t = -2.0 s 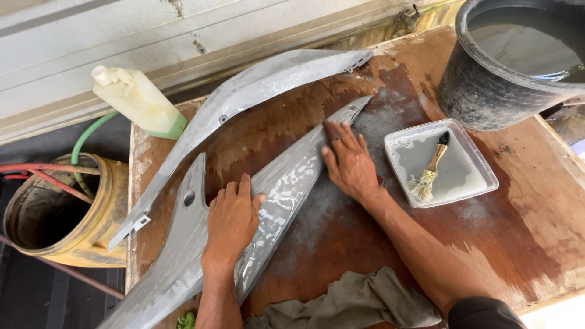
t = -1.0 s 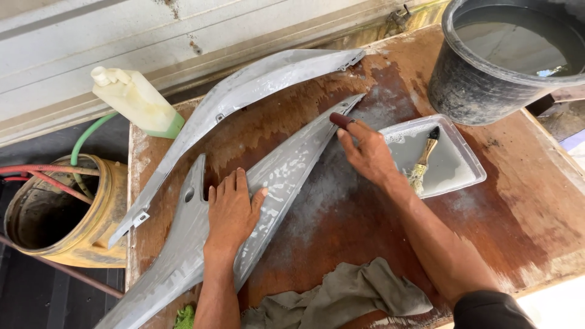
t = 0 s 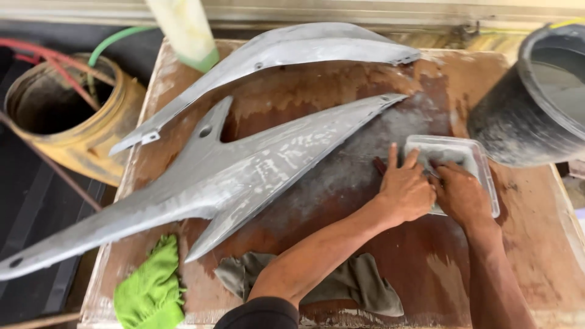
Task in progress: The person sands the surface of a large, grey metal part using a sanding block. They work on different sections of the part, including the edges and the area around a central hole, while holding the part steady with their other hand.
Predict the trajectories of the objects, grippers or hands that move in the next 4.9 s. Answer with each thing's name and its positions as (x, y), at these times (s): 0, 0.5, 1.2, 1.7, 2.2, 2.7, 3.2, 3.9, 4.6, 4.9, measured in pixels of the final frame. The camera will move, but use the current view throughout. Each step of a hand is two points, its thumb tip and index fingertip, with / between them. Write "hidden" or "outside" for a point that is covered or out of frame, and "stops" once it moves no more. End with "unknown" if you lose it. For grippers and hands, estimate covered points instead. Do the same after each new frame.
large grey pointed panel with two fins and a round hole: (219, 178) (219, 178) (227, 178) (225, 178) (224, 182) (235, 180) (240, 181) (232, 193) stops
dark red sanding block: (420, 139) (439, 149) (360, 106) (378, 105) (349, 115) (275, 151) (258, 167) (239, 183) (243, 144) (245, 154)
left hand: (430, 193)/(420, 185) (398, 180)/(394, 154) (290, 152)/(272, 129) (288, 152)/(271, 129) (256, 158)/(238, 134) (203, 160)/(190, 166) (211, 157)/(198, 160) (201, 161)/(192, 156) stops
right hand: (434, 175)/(440, 175) (436, 155)/(437, 162) (351, 118)/(355, 104) (367, 111)/(374, 111) (339, 131)/(347, 117) (273, 172)/(274, 157) (258, 190)/(255, 167) (239, 205)/(232, 178) (244, 165)/(242, 142) (243, 174)/(240, 151)

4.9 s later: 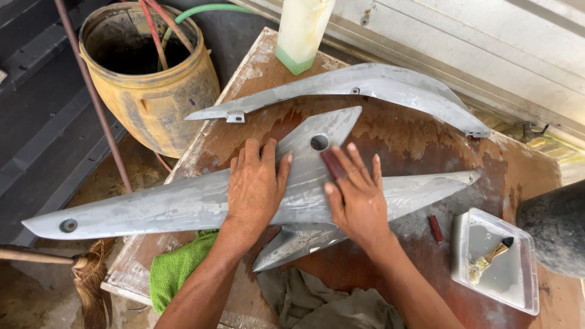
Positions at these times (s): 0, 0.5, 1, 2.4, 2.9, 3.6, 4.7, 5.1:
dark red sanding block: (333, 164) (369, 129) (358, 140) (367, 136) (373, 114) (338, 102) (365, 126) (328, 180)
left hand: (288, 158)/(272, 143) (293, 159)/(276, 143) (295, 160)/(278, 145) (296, 161)/(280, 147) (299, 162)/(282, 147) (299, 162)/(282, 147) (299, 163)/(282, 149) (288, 159)/(278, 145)
right hand: (325, 183)/(326, 159) (351, 151)/(363, 124) (337, 165)/(352, 134) (344, 154)/(362, 126) (356, 135)/(365, 127) (339, 109)/(344, 126) (361, 140)/(360, 139) (325, 196)/(321, 182)

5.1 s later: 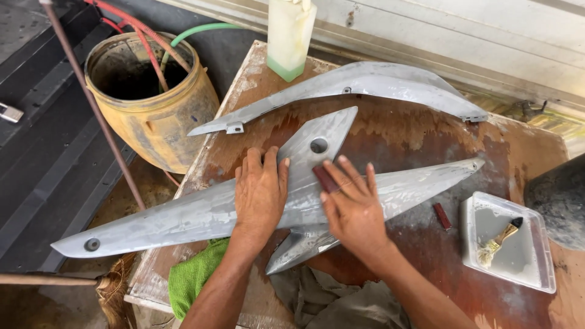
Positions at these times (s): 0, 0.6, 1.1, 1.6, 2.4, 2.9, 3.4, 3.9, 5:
large grey pointed panel with two fins and a round hole: (300, 196) (301, 195) (307, 189) (311, 188) (326, 178) (317, 142) (296, 140) (258, 128) (278, 132)
dark red sanding block: (325, 178) (335, 185) (397, 182) (370, 222) (366, 209) (389, 145) (365, 140) (342, 146) (355, 142)
left hand: (286, 161)/(275, 149) (279, 160)/(275, 148) (282, 160)/(272, 152) (308, 162)/(295, 143) (376, 161)/(354, 150) (342, 80)/(317, 95) (309, 87)/(292, 96) (255, 73)/(245, 77) (201, 101)/(204, 111)
right hand: (323, 193)/(319, 181) (334, 198)/(331, 182) (392, 192)/(392, 188) (374, 228)/(364, 223) (377, 214)/(359, 207) (395, 146)/(382, 140) (369, 141)/(359, 135) (343, 149)/(333, 140) (356, 148)/(351, 154)

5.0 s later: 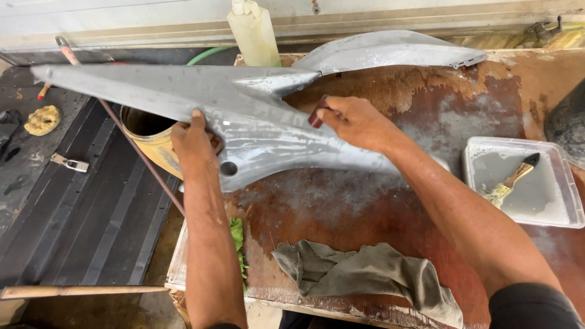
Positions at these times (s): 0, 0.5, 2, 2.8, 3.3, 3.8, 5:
large grey pointed panel with two fins and a round hole: (265, 123) (286, 149) (324, 155) (322, 151) (315, 153) (298, 155) (323, 149)
dark red sanding block: (319, 111) (332, 118) (351, 146) (338, 141) (338, 134) (320, 143) (352, 133)
left hand: (191, 112)/(198, 121) (234, 163)/(234, 166) (302, 188)/(303, 174) (305, 132)/(303, 126) (294, 131)/(300, 124) (280, 120)/(291, 118) (317, 145)/(321, 139)
right hand: (320, 116)/(321, 124) (330, 128)/(340, 140) (347, 158)/(349, 164) (329, 157)/(338, 156) (330, 147)/(340, 149) (315, 156)/(315, 142) (344, 145)/(349, 145)

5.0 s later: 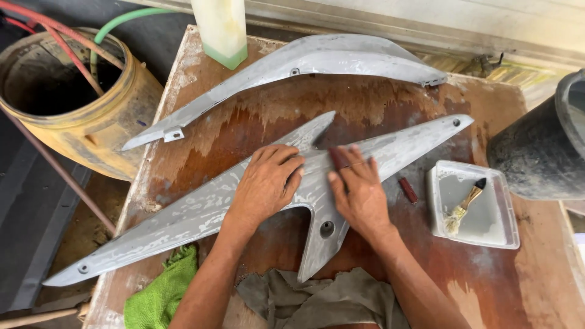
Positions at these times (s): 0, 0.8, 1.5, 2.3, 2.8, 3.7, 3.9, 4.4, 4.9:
dark red sanding block: (339, 158) (322, 178) (329, 189) (320, 196) (321, 198) (325, 190) (316, 199) (321, 192) (312, 201)
left hand: (299, 172)/(303, 163) (278, 161)/(297, 151) (278, 160)/(294, 150) (296, 164)/(298, 154) (295, 164)/(296, 156) (298, 163)/(297, 156) (297, 164)/(296, 155) (297, 176)/(296, 158) (284, 165)/(287, 149)
right hand: (331, 173)/(334, 171) (319, 204)/(314, 176) (320, 216)/(319, 179) (317, 226)/(311, 189) (317, 227)/(310, 191) (319, 219)/(315, 185) (313, 225)/(307, 192) (318, 218)/(314, 187) (310, 224)/(305, 194)

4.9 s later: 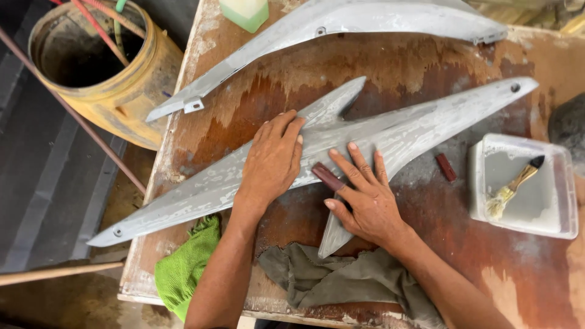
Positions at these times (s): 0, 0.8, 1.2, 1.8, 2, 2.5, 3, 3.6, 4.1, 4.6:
dark red sanding block: (327, 177) (332, 165) (323, 168) (311, 172) (319, 164) (352, 149) (337, 178) (346, 186) (351, 201) (345, 222)
left hand: (297, 139)/(302, 121) (295, 140)/(299, 125) (293, 140)/(300, 126) (290, 139)/(297, 127) (288, 140)/(297, 128) (304, 147)/(300, 126) (314, 149)/(303, 125) (308, 146)/(305, 127) stops
right hand: (324, 201)/(319, 170) (331, 189)/(324, 159) (319, 193)/(315, 160) (308, 199)/(304, 164) (312, 192)/(311, 156) (345, 176)/(344, 143) (332, 208)/(326, 168) (345, 215)/(336, 176) (349, 216)/(342, 197) (345, 238)/(333, 217)

